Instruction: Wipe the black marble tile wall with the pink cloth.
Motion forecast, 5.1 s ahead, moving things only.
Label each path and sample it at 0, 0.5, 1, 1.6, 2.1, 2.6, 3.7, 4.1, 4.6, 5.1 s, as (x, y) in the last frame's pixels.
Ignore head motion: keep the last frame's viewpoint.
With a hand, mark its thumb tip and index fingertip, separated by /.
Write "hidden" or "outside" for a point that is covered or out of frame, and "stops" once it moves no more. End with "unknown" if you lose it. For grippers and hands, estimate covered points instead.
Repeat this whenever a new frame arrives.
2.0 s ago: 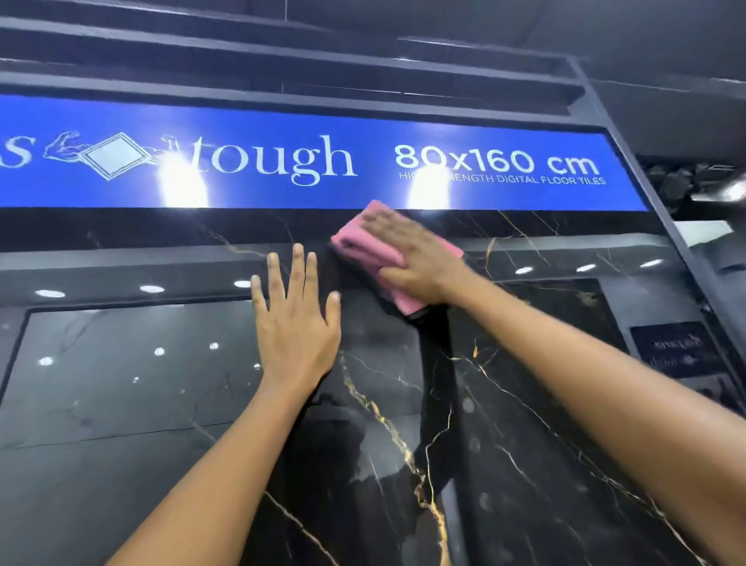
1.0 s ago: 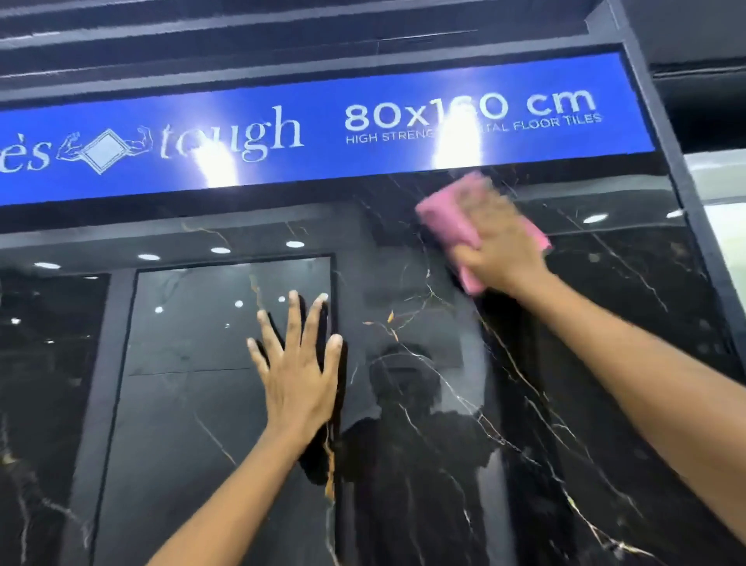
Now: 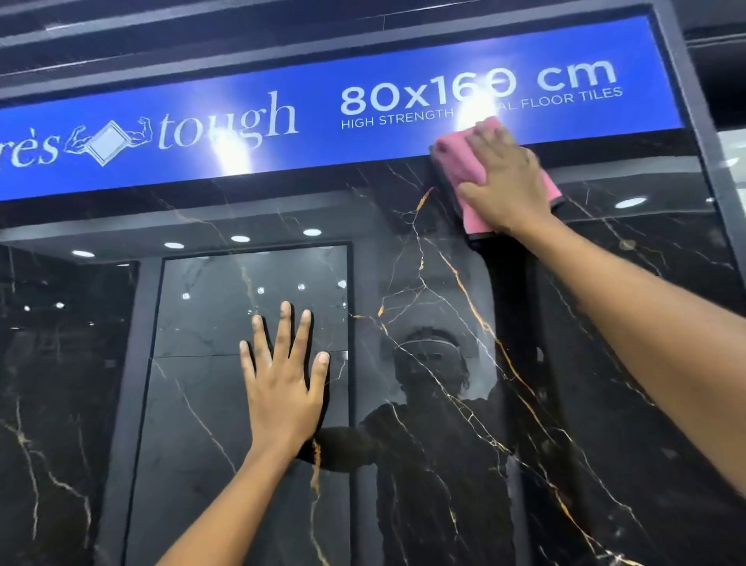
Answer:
pink cloth: (494, 177) (510, 249) (536, 312) (472, 482) (443, 468) (405, 545) outside outside outside outside
left hand: (318, 352)/(301, 310) (319, 353)/(302, 312) (319, 353)/(302, 311) (311, 426)/(286, 381) (296, 536)/(272, 484) (291, 537)/(274, 485) outside outside outside outside
right hand: (461, 189)/(467, 137) (485, 272)/(477, 211) (494, 341)/(495, 278) (458, 559)/(426, 474) (440, 514)/(415, 443) outside/(366, 551) outside outside outside outside

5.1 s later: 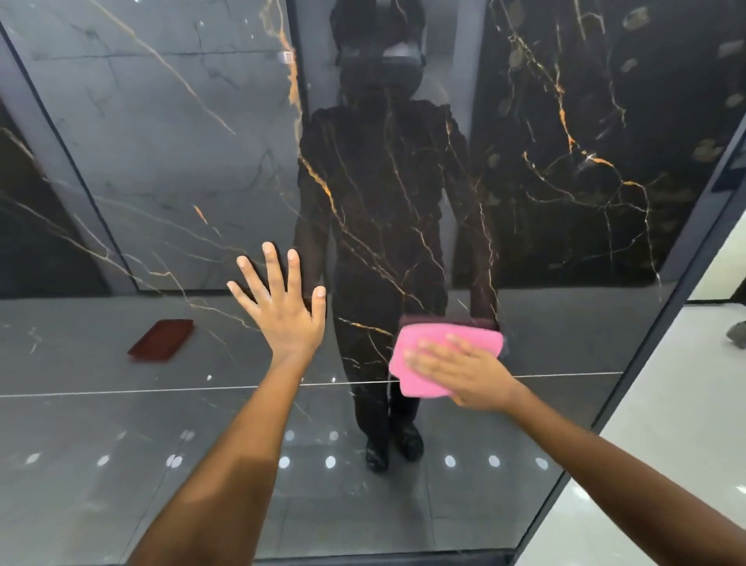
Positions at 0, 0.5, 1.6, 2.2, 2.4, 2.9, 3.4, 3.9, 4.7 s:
pink cloth: (443, 358) (479, 238) outside outside outside outside outside outside outside
left hand: (315, 280)/(284, 243) (394, 99)/(363, 31) outside outside outside outside outside outside outside
right hand: (456, 368)/(405, 346) (480, 233)/(444, 208) outside outside outside outside outside outside outside

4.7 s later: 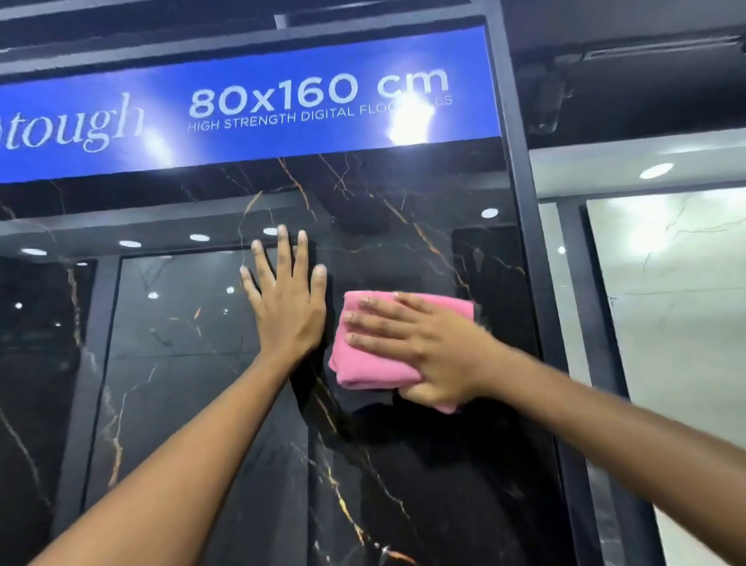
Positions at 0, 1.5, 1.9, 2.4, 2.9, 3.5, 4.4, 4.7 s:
pink cloth: (402, 344) (467, 464) outside outside outside outside outside outside
left hand: (316, 262)/(299, 230) (278, 372)/(253, 328) (264, 557)/(233, 501) outside/(236, 508) outside/(248, 513) outside/(248, 514) outside outside
right hand: (405, 363)/(363, 312) (468, 508)/(419, 445) outside outside outside outside outside outside

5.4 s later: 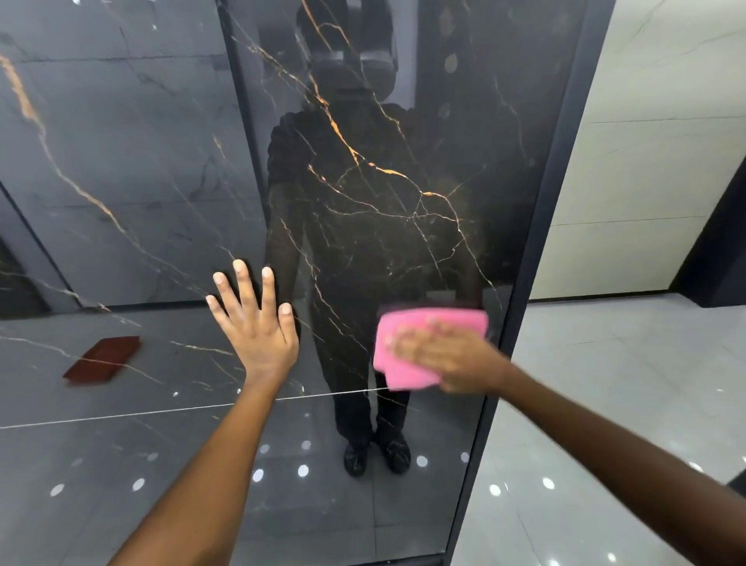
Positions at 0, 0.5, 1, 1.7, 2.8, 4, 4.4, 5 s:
pink cloth: (428, 347) (405, 359) (381, 368) (287, 364) (160, 380) outside outside outside
left hand: (282, 296)/(261, 258) (284, 295)/(262, 258) (281, 293)/(262, 256) (90, 362)/(53, 330) outside outside outside outside
right hand: (436, 331)/(397, 310) (386, 386)/(389, 338) (367, 391)/(366, 346) (280, 377)/(270, 342) (142, 393)/(151, 353) outside outside outside

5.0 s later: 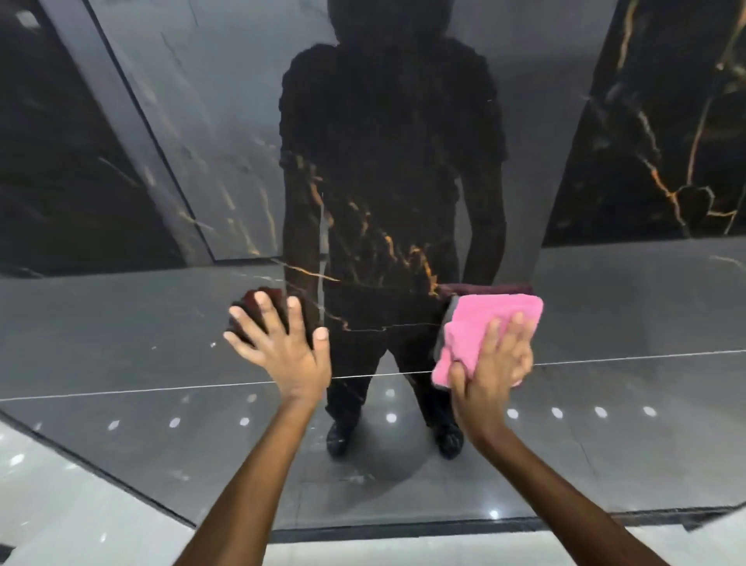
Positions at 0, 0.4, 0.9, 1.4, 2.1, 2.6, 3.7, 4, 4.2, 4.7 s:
pink cloth: (486, 337) (387, 333) (317, 335) (247, 346) (204, 361) (133, 368) (46, 347) (71, 359) (78, 354) (126, 394)
left hand: (315, 320)/(284, 283) (112, 340)/(85, 305) (86, 332)/(46, 299) (84, 330)/(44, 296) outside outside outside outside outside (7, 386)/outside
right hand: (438, 348)/(473, 309) (367, 349)/(384, 297) (300, 350)/(312, 307) (249, 365)/(240, 312) (190, 375)/(192, 333) (119, 386)/(118, 344) (51, 365)/(9, 322) (81, 381)/(24, 341) (85, 379)/(37, 342) (97, 399)/(93, 359)

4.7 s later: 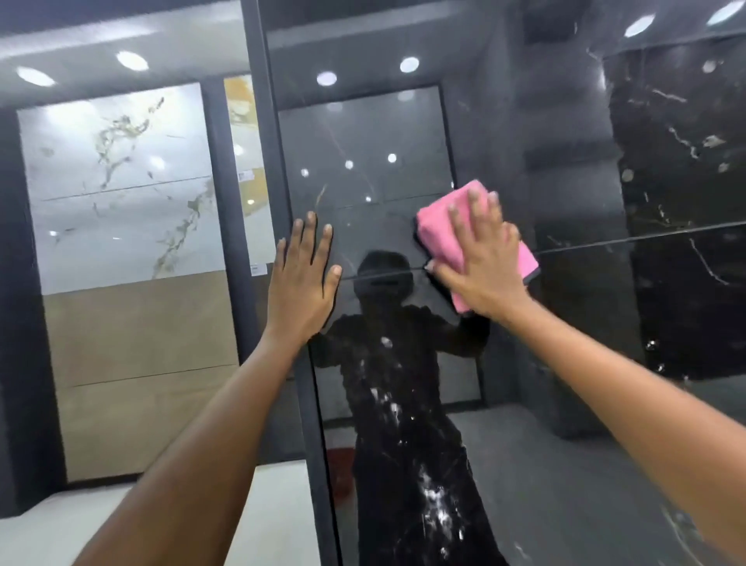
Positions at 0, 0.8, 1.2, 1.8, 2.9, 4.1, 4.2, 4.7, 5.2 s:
pink cloth: (474, 245) (419, 334) (373, 418) (446, 308) (505, 297) (432, 518) (456, 425) (424, 506) (438, 472)
left hand: (334, 264)/(322, 224) (322, 270)/(328, 234) (318, 269)/(328, 236) (363, 319)/(347, 274) (356, 326)/(343, 282) (362, 403)/(347, 360) (361, 404)/(348, 360) (359, 407)/(350, 365) (359, 411)/(349, 366)
right hand: (436, 261)/(457, 201) (410, 367)/(383, 302) (387, 447)/(335, 424) (427, 333)/(414, 272) (472, 324)/(482, 265) (453, 508)/(402, 487) (458, 447)/(425, 410) (436, 496)/(399, 467) (442, 481)/(407, 454)

